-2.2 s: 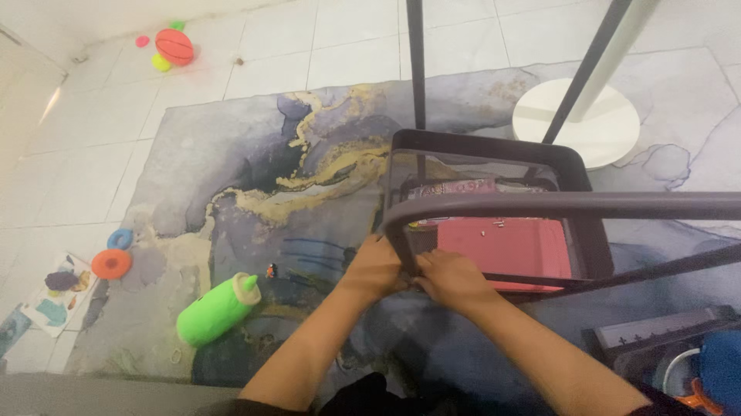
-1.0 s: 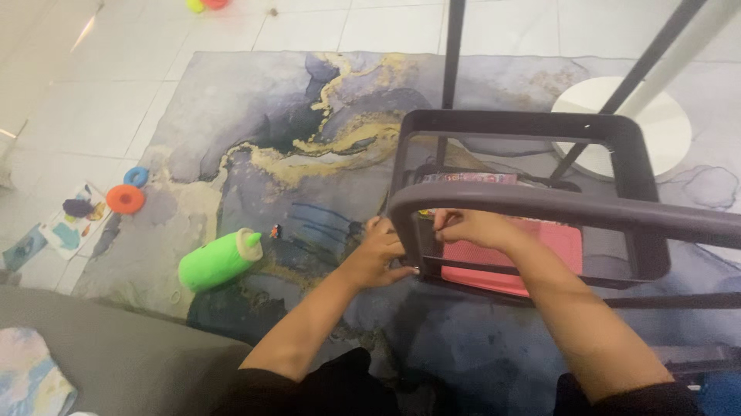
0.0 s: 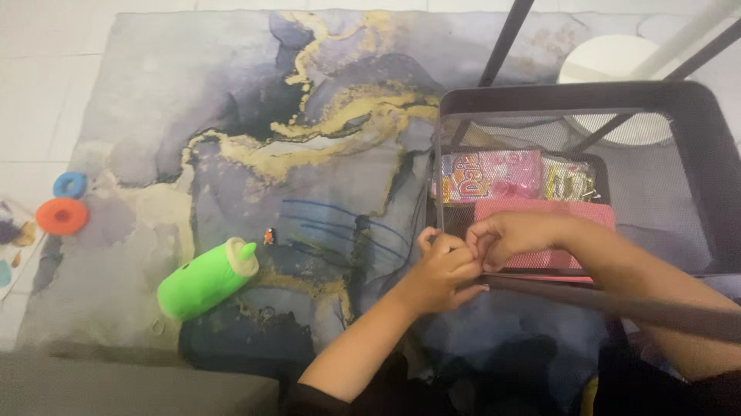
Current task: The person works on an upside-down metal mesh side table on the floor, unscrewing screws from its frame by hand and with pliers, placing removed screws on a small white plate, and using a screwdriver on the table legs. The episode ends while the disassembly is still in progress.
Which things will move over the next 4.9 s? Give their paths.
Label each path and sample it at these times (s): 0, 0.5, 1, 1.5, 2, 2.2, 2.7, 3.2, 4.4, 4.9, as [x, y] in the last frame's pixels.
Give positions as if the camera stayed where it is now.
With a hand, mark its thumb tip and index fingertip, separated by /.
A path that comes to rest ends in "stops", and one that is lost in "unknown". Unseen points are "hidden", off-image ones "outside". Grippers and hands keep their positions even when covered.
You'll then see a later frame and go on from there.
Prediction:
dark metal mesh side table: [579, 185] [584, 190] [574, 195] [567, 215] [578, 217] [585, 210] [576, 199] [568, 199] [580, 202] [581, 201]
left hand: [482, 293]/[475, 276] [483, 286]/[470, 272] [485, 279]/[492, 265] [484, 290]/[494, 270] [496, 301]/[481, 284] [501, 301]/[484, 286] [496, 306]/[486, 290] [494, 308]/[481, 297] [498, 305]/[486, 289] [500, 308]/[485, 293]
right hand: [492, 270]/[477, 261] [666, 278]/[656, 287] [728, 270]/[726, 271] [725, 280]/[721, 281] [709, 352]/[703, 341] [596, 270]/[594, 285] [500, 276]/[495, 270] [493, 285]/[494, 277] [491, 280]/[496, 285] [496, 284]/[498, 292]

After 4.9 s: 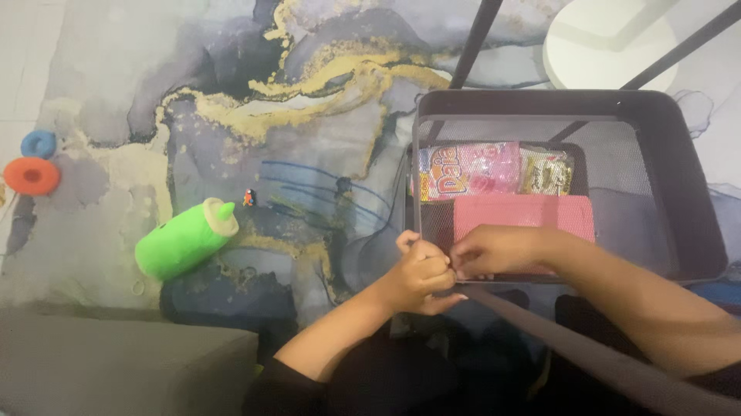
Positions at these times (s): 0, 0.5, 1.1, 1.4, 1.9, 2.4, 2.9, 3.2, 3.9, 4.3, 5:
dark metal mesh side table: [558, 191] [564, 190] [565, 191] [565, 190] [568, 193] [570, 193] [557, 199] [543, 205] [521, 209] [515, 212] [507, 205]
small silver screw: hidden hidden hidden hidden hidden hidden hidden hidden hidden [635, 344] [668, 301]
left hand: [462, 298]/[448, 284] [461, 297]/[450, 284] [460, 299]/[448, 285] [463, 295]/[452, 279] [463, 296]/[450, 282] [463, 297]/[451, 282] [461, 290]/[451, 276] [457, 290]/[451, 277] [443, 291]/[450, 278] [445, 280]/[459, 250] [564, 274]/[564, 256]
right hand: [461, 273]/[463, 279] [459, 275]/[461, 279] [455, 274]/[460, 279] [461, 270]/[462, 277] [462, 272]/[459, 273] [459, 276]/[458, 281] [537, 182]/[536, 176] [525, 185]/[525, 179] [523, 184]/[521, 182] [629, 332]/[632, 324] [683, 302]/[680, 282]

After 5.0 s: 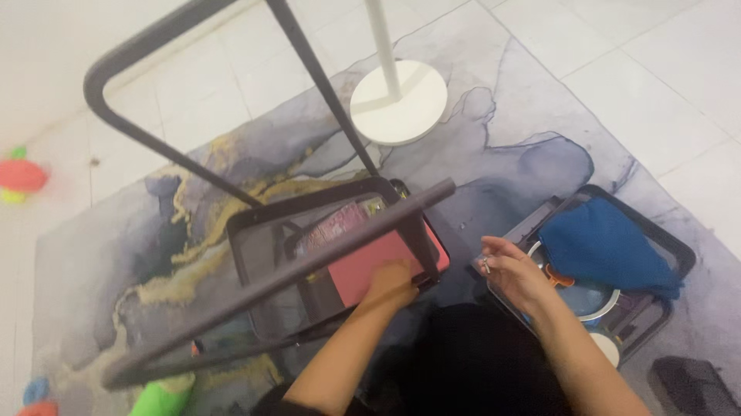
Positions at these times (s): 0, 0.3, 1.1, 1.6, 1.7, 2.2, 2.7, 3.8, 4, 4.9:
dark metal mesh side table: [336, 257] [335, 253] [340, 240] [342, 237] stops
small silver screw: [484, 266] [503, 307] [450, 270] [446, 267] [445, 266] [441, 267] [444, 271] [448, 271] stops
left hand: [410, 285]/[408, 270] [423, 269]/[421, 264] [421, 260]/[428, 247] [424, 258]/[428, 247] [429, 258]/[427, 249] [424, 261]/[425, 257] [427, 264]/[432, 257] [420, 266]/[431, 259] [417, 268]/[429, 260] [430, 283]/[421, 265]
right hand: [491, 261]/[484, 245] [511, 301]/[504, 293] [459, 278]/[461, 273] [453, 272]/[457, 270] [450, 272]/[457, 270] [443, 268]/[450, 261] [448, 269]/[445, 257] [451, 270]/[452, 260] [452, 271]/[453, 260] [457, 275]/[456, 261]

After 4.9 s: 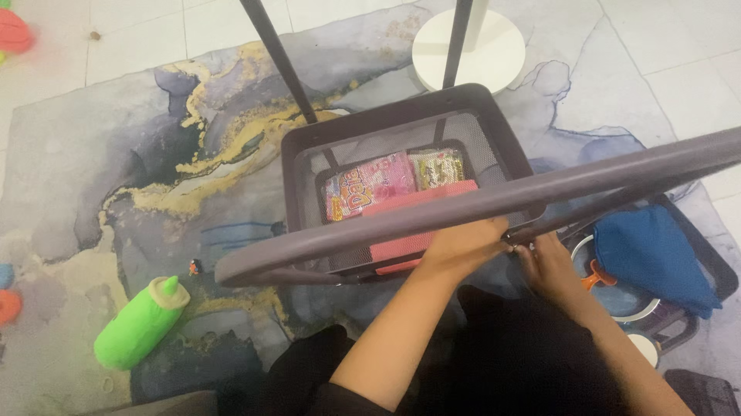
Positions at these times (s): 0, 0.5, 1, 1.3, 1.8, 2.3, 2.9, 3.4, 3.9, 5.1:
dark metal mesh side table: [408, 185] [407, 187] [411, 187] [412, 187] [415, 188] [410, 187] [416, 185] [444, 175] [448, 166] [448, 165]
left hand: [508, 252]/[497, 230] [508, 249]/[497, 227] [506, 250]/[496, 228] [505, 248]/[494, 227] [502, 247]/[494, 229] [495, 236]/[497, 230] [514, 245]/[506, 237] [515, 241]/[502, 236] [514, 241]/[515, 228] [516, 250]/[511, 238]
right hand: [520, 249]/[523, 234] [519, 250]/[519, 235] [521, 246]/[520, 236] [519, 252]/[518, 239] [522, 249]/[522, 238] [519, 243]/[517, 233] [501, 251]/[507, 239] [501, 254]/[510, 240] [500, 261]/[503, 248] [498, 262]/[527, 239]

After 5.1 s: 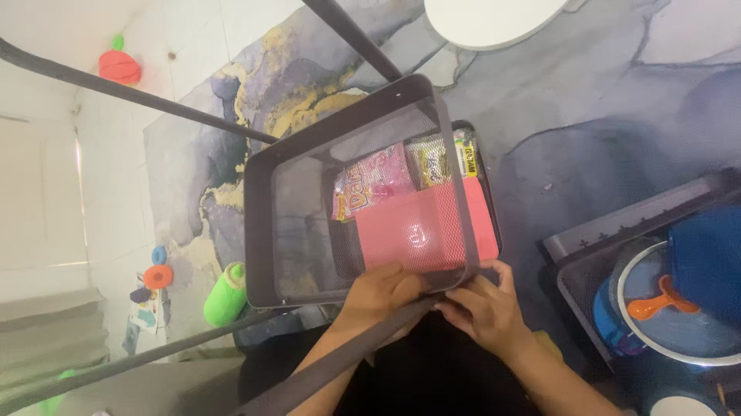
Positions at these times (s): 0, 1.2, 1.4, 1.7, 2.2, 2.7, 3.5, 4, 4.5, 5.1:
dark metal mesh side table: [359, 202] [318, 228] [314, 226] [313, 223] [321, 221] [316, 223] [309, 223] [314, 221] [310, 223] [307, 222]
left hand: [436, 305]/[425, 294] [441, 291]/[422, 276] [439, 296]/[423, 273] [437, 294]/[419, 282] [433, 295]/[418, 285] [431, 294]/[418, 286] [427, 295]/[413, 286] [430, 295]/[414, 293] [431, 295]/[413, 286] [432, 292]/[416, 284]
right hand: [440, 304]/[455, 289] [457, 261]/[448, 249] [459, 262]/[452, 249] [455, 266]/[448, 246] [460, 264]/[450, 254] [444, 271]/[463, 267] [438, 269]/[458, 265] [449, 262]/[468, 255] [448, 270]/[457, 268] [439, 274]/[441, 267]

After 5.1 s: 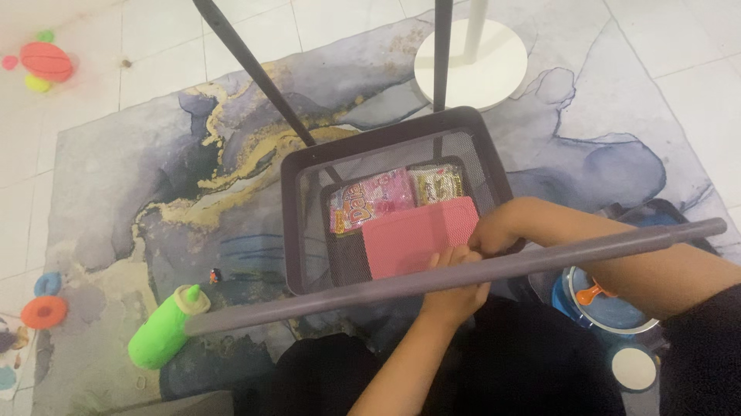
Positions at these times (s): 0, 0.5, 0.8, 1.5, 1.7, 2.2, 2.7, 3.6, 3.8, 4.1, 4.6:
dark metal mesh side table: [399, 205] [401, 207] [397, 209] [397, 210] [399, 210] [402, 212] [414, 234] [372, 219] stops
left hand: [487, 274]/[477, 265] [487, 272]/[479, 266] [488, 271]/[480, 257] [485, 273]/[480, 248] [489, 271]/[480, 247] [492, 276]/[483, 254] [407, 305]/[361, 331] [267, 176]/[184, 166] [255, 171]/[178, 150] [282, 304]/[283, 255] [372, 278]/[300, 270]
right hand: [486, 263]/[479, 263] [487, 269]/[484, 263] [494, 266]/[493, 258] [496, 263]/[497, 255] [497, 261]/[498, 252] [490, 250]/[491, 240] [451, 85]/[468, 48] [462, 129]/[466, 121] [460, 163]/[463, 155] [465, 164]/[462, 156] [472, 180]/[472, 171]

